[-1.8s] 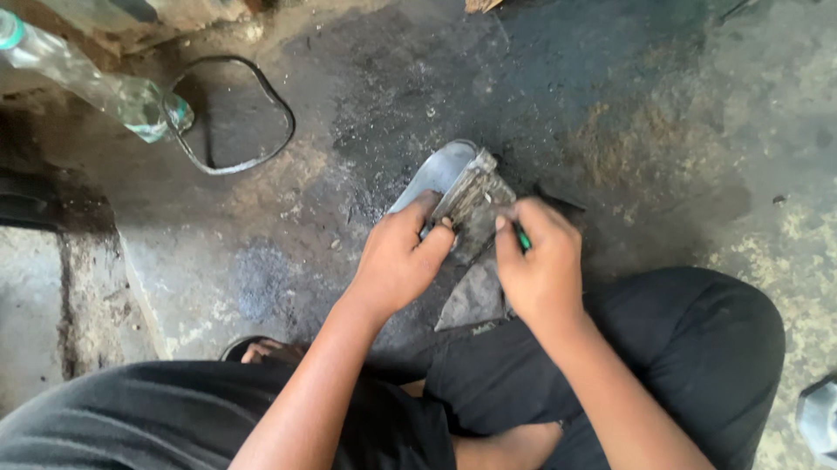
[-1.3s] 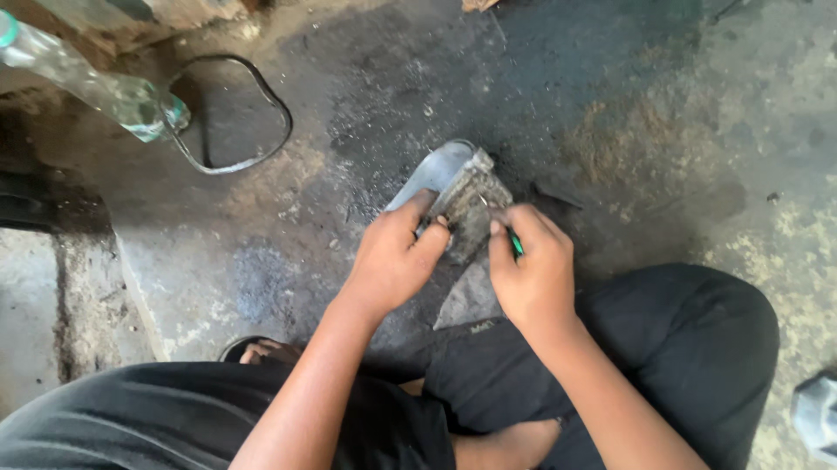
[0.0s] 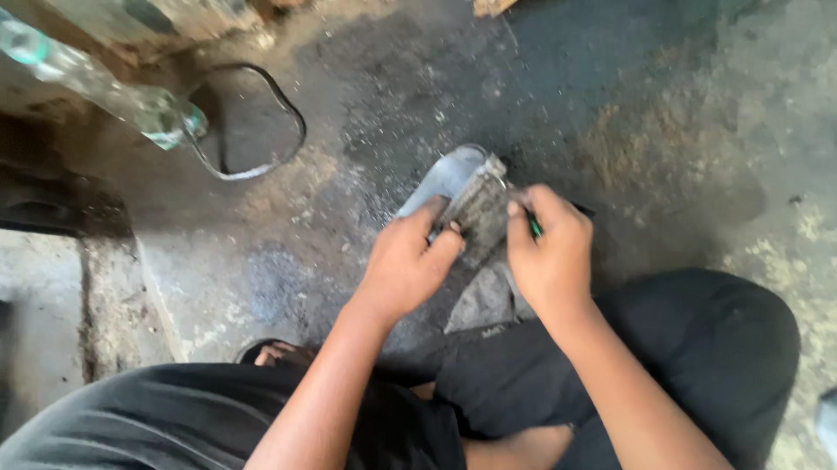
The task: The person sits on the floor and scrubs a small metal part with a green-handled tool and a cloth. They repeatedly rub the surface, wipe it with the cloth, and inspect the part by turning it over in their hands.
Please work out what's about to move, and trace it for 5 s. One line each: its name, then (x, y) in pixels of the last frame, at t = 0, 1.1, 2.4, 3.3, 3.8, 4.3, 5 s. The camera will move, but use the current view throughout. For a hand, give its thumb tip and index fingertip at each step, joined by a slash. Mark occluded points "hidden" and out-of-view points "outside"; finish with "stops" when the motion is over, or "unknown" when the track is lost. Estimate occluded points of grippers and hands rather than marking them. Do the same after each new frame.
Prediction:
green-handled screwdriver: (532, 223) (591, 272) stops
small dark sandpaper strip: (579, 209) (569, 201) (503, 239) (484, 243) (498, 233) (525, 225) (502, 254)
left hand: (454, 234)/(446, 221) (458, 238)/(452, 213) (458, 230)/(447, 228) (449, 216)/(445, 230) (450, 223)/(448, 231) (452, 225)/(450, 224) (467, 231)/(451, 212)
right hand: (516, 205)/(523, 208) (570, 206)/(588, 189) (507, 236)/(515, 235) (491, 242)/(481, 229) (504, 229)/(502, 227) (510, 206)/(522, 215) (479, 230)/(495, 248)

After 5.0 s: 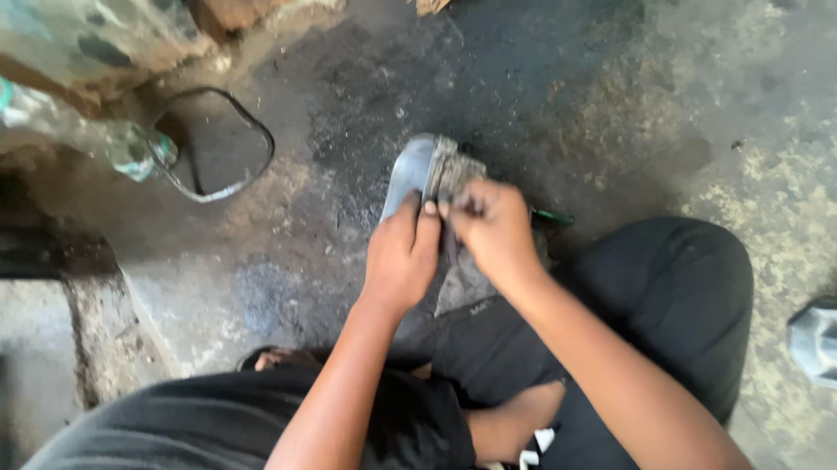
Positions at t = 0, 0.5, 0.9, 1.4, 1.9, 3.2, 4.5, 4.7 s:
grimy metal engine cover: (433, 183) (427, 184) (431, 181) (428, 172) (431, 183) (440, 187) (413, 200) (411, 201)
small dark sandpaper strip: (459, 214) (474, 196) (465, 217) (462, 207) (487, 172) (505, 203) (434, 187) (425, 194)
left hand: (430, 205)/(416, 193) (427, 205)/(418, 202) (425, 203)/(418, 190) (427, 198)/(420, 193) (427, 206)/(422, 201) (426, 207)/(420, 193) (359, 175)/(375, 165) (363, 176)/(378, 166)
right hand: (443, 204)/(459, 218) (459, 184)/(475, 201) (448, 214)/(456, 221) (443, 190)/(461, 206) (466, 161)/(476, 179) (485, 182)/(499, 205) (445, 209)/(428, 197) (428, 210)/(417, 201)

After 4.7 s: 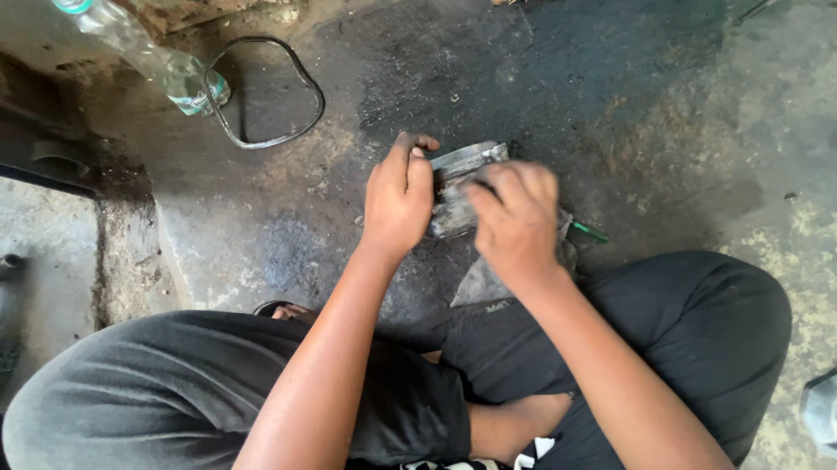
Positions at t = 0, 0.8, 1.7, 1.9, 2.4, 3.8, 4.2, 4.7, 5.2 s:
grimy metal engine cover: (458, 187) (466, 187) (478, 164) (468, 167) (475, 181) (478, 181) (485, 192) (477, 171) (476, 173)
small dark sandpaper strip: (475, 181) hidden (462, 196) (498, 175) hidden (509, 181) (556, 188) (483, 196) (511, 183)
left hand: (415, 153)/(430, 146) (413, 158)/(434, 148) (425, 154)/(442, 143) (429, 159)/(443, 150) (428, 158)/(444, 149) (437, 162)/(446, 145) (441, 153)/(441, 152) (454, 190)/(449, 186) (455, 191)/(451, 191)
right hand: (475, 198)/(466, 187) (506, 191)/(498, 182) (455, 201)/(460, 200) (489, 167)/(496, 176) (497, 183)/(499, 176) (501, 175)/(508, 176) (538, 171)/(543, 165) (473, 195)/(492, 189) (493, 174)/(508, 181)

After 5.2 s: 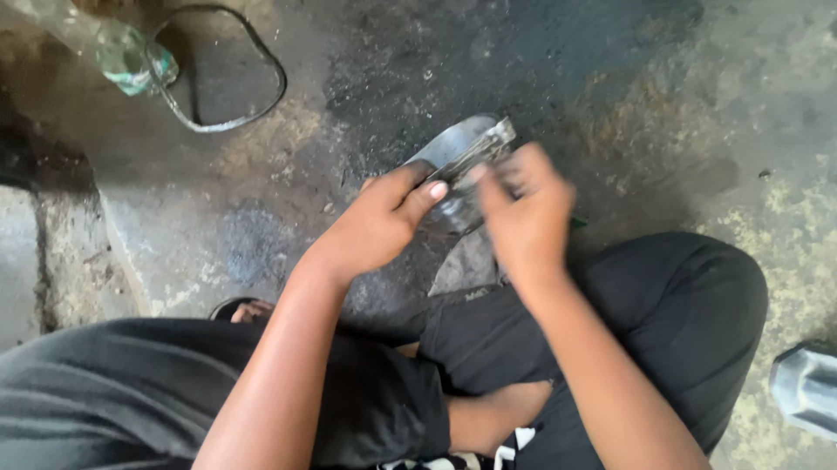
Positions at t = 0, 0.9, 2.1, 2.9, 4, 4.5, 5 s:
grimy metal engine cover: (460, 167) (462, 162) (470, 158) (473, 169) (464, 141) (467, 144) (462, 151)
small dark sandpaper strip: (498, 179) (491, 185) (496, 191) (570, 174) (507, 160) (503, 177) (560, 152)
left hand: (439, 187)/(434, 186) (452, 182)/(430, 193) (458, 181)/(439, 186) (457, 180)/(438, 185) (458, 174)/(436, 179) (459, 178)/(435, 182) (415, 139)/(418, 156)
right hand: (479, 169)/(495, 176) (468, 181)/(484, 191) (472, 180)/(481, 183) (547, 172)/(554, 159) (487, 155)/(498, 153) (482, 168)/(494, 166) (606, 126)/(573, 136)

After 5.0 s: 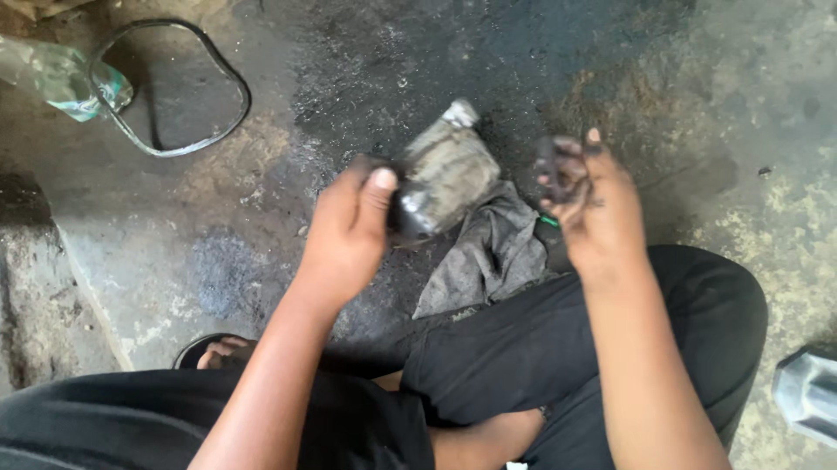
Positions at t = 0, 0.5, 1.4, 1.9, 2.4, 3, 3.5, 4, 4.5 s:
grimy metal engine cover: (442, 176) (431, 174) (449, 170) (454, 164) (445, 155) (453, 175) (449, 177) (399, 153) (365, 198)
small dark sandpaper strip: (549, 167) (513, 193) stops
grey cloth rag: (487, 256) (487, 256) (521, 132) (490, 170) (496, 159) (525, 238) (486, 169) (407, 308) (408, 322)
left hand: (388, 169)/(394, 182) (366, 159)/(368, 170) (425, 179)/(406, 172) (439, 176)/(416, 183) (430, 159)/(402, 177) (409, 159)/(404, 176) (438, 173)/(428, 176) (299, 116)/(339, 151) (193, 143)/(240, 141)
right hand: (598, 134)/(563, 144) (513, 196)/(535, 198) (485, 180)/(499, 156) (494, 181)/(504, 170) (471, 234)/(482, 198) (627, 158)/(616, 166) (470, 194)/(485, 185) (385, 308)/(391, 300) (396, 321)/(399, 300)

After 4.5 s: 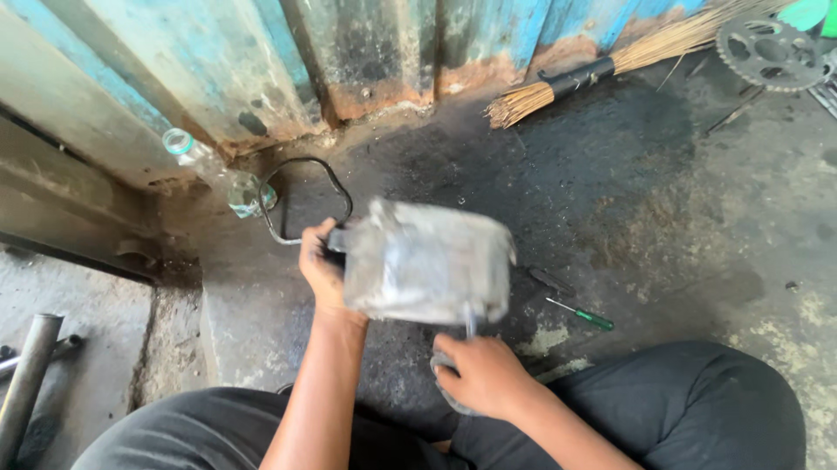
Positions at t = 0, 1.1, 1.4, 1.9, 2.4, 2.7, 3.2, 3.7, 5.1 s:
grimy metal engine cover: (425, 264) (415, 259) (425, 264) (470, 269) (482, 278) (492, 270) (494, 259) (477, 260) (488, 257)
green-handled screwdriver: (585, 315) (585, 315) (585, 315) (585, 315) (585, 315) (585, 315) (585, 315) (557, 297) (490, 241)
small dark sandpaper strip: (544, 278) (544, 278) (544, 278) (567, 241) (510, 243) (527, 243) (585, 248) (546, 262) hidden
grey cloth rag: (450, 380) (472, 371) (491, 353) stops
left hand: (325, 220)/(351, 220) (352, 217)/(365, 229) (366, 224)/(381, 239) (432, 229)/(435, 258) (469, 260)/(467, 261) (491, 276)/(477, 268) (470, 256)/(463, 257) (449, 243)/(447, 247) (466, 255)/(462, 254)
right hand: (440, 369)/(444, 354) (504, 363)/(486, 359) (556, 272)/(571, 258) (552, 247)/(566, 236) (505, 241)/(508, 233) (523, 245)/(523, 237) (573, 246)/(579, 239) (570, 310)/(580, 298) (494, 263)/(494, 263)

